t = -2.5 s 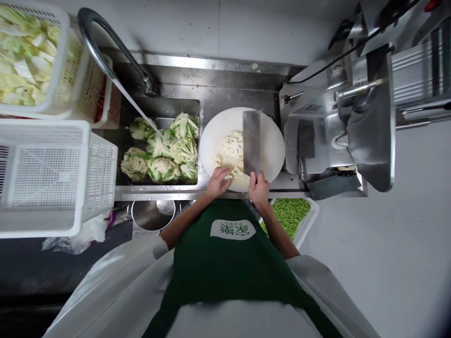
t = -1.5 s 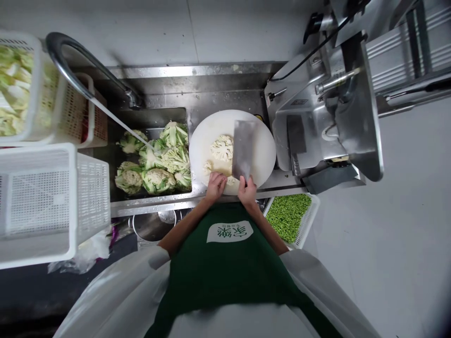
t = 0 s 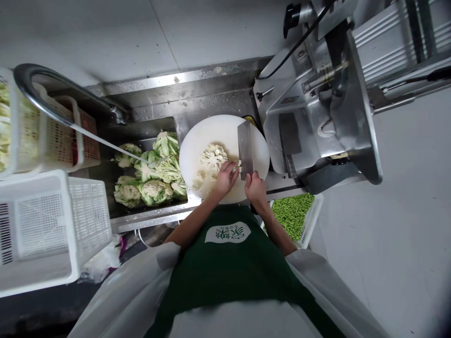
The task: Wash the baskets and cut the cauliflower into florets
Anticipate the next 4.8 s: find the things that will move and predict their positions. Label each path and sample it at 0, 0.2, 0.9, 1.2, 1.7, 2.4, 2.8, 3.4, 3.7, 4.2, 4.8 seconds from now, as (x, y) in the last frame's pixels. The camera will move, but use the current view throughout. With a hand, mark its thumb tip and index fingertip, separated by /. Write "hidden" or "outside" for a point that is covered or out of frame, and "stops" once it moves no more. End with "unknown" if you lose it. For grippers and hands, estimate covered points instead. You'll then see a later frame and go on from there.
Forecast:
steel cleaver: (245, 152) (239, 152) (238, 149) (236, 149) (248, 139) (266, 144) (248, 133) (205, 122) (200, 127) (199, 127) (234, 112)
cauliflower chunk cut into florets: (214, 158) (214, 158) (214, 158) (214, 158) (214, 158) (216, 160) (216, 161) (206, 160) (201, 159) (199, 162) (206, 167)
left hand: (239, 169)/(240, 165) (239, 171)/(240, 168) (235, 171)/(237, 171) (234, 170)/(235, 171) (222, 163)/(222, 162) (209, 158)/(200, 148) (213, 156)/(207, 149) (210, 160)/(206, 154) (208, 160)/(205, 154) (208, 161)/(208, 157) (214, 144)/(214, 138)
right hand: (249, 175)/(249, 177) (244, 177)/(244, 179) (246, 176)/(247, 179) (243, 175)/(244, 177) (249, 164)/(249, 167) (261, 170)/(262, 173) (247, 161)/(247, 164) (215, 151)/(218, 154) (211, 153)/(214, 153) (211, 144)/(215, 146) (238, 137)/(240, 141)

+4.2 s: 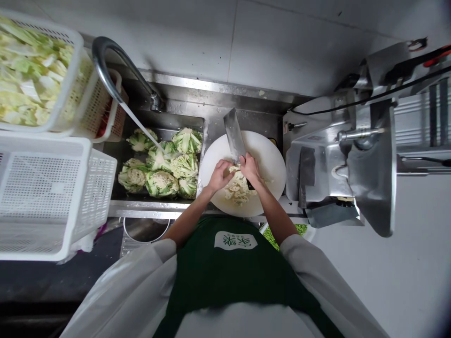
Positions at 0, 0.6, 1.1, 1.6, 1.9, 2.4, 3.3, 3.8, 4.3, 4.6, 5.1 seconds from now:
steel cleaver: (235, 138) (273, 137) (265, 136) (256, 137) (256, 135) (272, 139) (228, 161) (236, 157) (235, 155) (224, 158) (236, 152)
cauliflower chunk cut into florets: (235, 173) (247, 182) (247, 182) (247, 182) (247, 182) (251, 177) (227, 180) (228, 177) (234, 180) (231, 181) (226, 178)
left hand: (234, 172)/(234, 168) (242, 157)/(244, 152) (247, 162)/(249, 160) (245, 162)/(248, 162) (247, 163)/(251, 157) (244, 181)/(239, 166) (227, 180)/(220, 172) (221, 180)/(223, 171) (229, 182)/(228, 178) stops
right hand: (241, 157)/(242, 159) (271, 160)/(269, 162) (262, 163)/(260, 165) (254, 161)/(254, 163) (255, 158)/(255, 159) (270, 165)/(269, 168) (241, 182)/(240, 176) (248, 176)/(248, 176) (248, 181)/(248, 180) (245, 183)/(243, 176) (247, 171)/(247, 168)

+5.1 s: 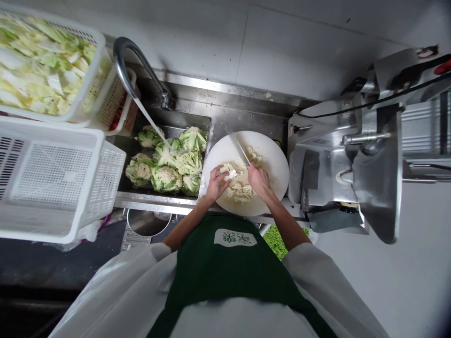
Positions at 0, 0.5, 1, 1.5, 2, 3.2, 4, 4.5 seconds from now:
steel cleaver: (240, 150) (232, 150) (239, 148) (230, 154) (230, 149) (224, 158) (220, 154) (216, 160)
right hand: (249, 169)/(249, 167) (242, 177)/(243, 176) (245, 172)/(246, 174) (237, 177)/(238, 175) (239, 178)/(240, 178) (235, 176)/(236, 177) (232, 181)/(234, 180) (229, 181)/(229, 181)

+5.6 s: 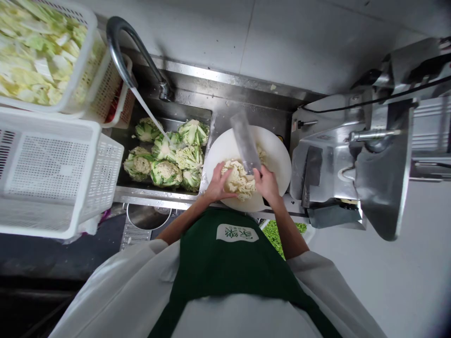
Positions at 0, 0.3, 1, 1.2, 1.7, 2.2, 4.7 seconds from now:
steel cleaver: (246, 145) (297, 189) (265, 195) (264, 196) (243, 185) (45, 192) (275, 192)
cauliflower chunk cut into florets: (238, 178) (251, 172) (255, 170) (256, 174) (237, 167) (55, 159) (48, 181)
handful of cauliflower florets: (260, 154) (260, 154) (260, 154) (260, 154) (260, 154) (260, 154) (269, 176)
left hand: (237, 196)/(233, 171) (254, 194)/(255, 170) (268, 186)/(268, 173) (269, 189)/(269, 178) (249, 190)/(249, 176) (19, 175)/(6, 167) (270, 187)/(270, 164)
right hand: (255, 169)/(255, 173) (292, 208)/(294, 215) (260, 203)/(261, 206) (260, 206)/(261, 209) (238, 209)/(238, 208) (69, 205)/(72, 208) (268, 207)/(267, 215)

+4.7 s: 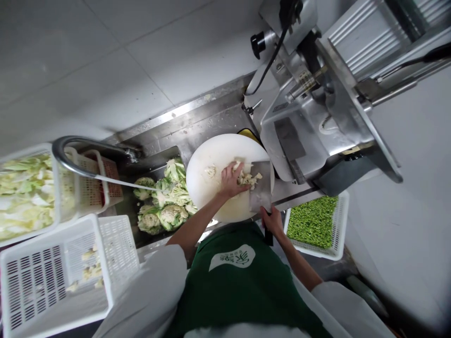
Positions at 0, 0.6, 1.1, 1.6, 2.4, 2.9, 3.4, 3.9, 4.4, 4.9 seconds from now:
steel cleaver: (261, 187) (241, 188) (113, 245) (173, 215) (299, 210) (239, 190) (225, 198) (224, 198) (221, 198) (224, 194)
handful of cauliflower florets: (246, 176) (241, 186) (104, 250) (68, 273) hidden hidden hidden hidden hidden hidden
left hand: (252, 186)/(242, 164) (250, 195)/(243, 181) (122, 243)/(101, 240) (69, 266)/(72, 262) (245, 195)/(250, 191) (102, 249)/(99, 249) (151, 237)/(149, 231) (135, 250)/(135, 246) (169, 214)/(169, 204) (193, 198)/(192, 186)
right hand: (260, 206)/(265, 213) (242, 212)/(245, 214) (143, 261)/(149, 259) (190, 237)/(196, 240) (295, 234)/(299, 241) (251, 212)/(256, 214) (236, 216)/(243, 217) (232, 218)/(240, 218) (229, 218)/(236, 217) (229, 215)/(237, 216)

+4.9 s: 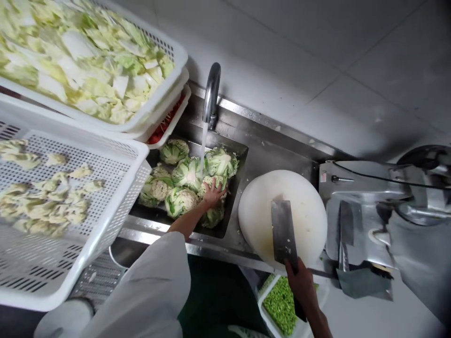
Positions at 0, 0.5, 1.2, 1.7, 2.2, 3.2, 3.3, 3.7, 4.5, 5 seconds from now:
steel cleaver: (284, 234) (285, 236) (284, 234) (285, 234) (288, 232) (324, 225) (325, 224) (322, 224) (331, 204) (311, 204)
leafy whole cauliflower head: (214, 188) (215, 189) (217, 183) (212, 176) (239, 191) (299, 226) (299, 225) (300, 229) (303, 240) (299, 233)
left hand: (219, 202)/(227, 191) (222, 201)/(227, 193) (221, 194)/(223, 183) (205, 175)/(200, 161) unknown
right hand: (286, 262)/(288, 267) (286, 262)/(289, 267) (286, 263)/(286, 267) (285, 260)/(284, 264) (290, 258)/(289, 261) (310, 245)/(303, 245) (308, 244)/(301, 243) (306, 238)/(301, 238) (318, 232)/(312, 234) (302, 231)/(297, 231)

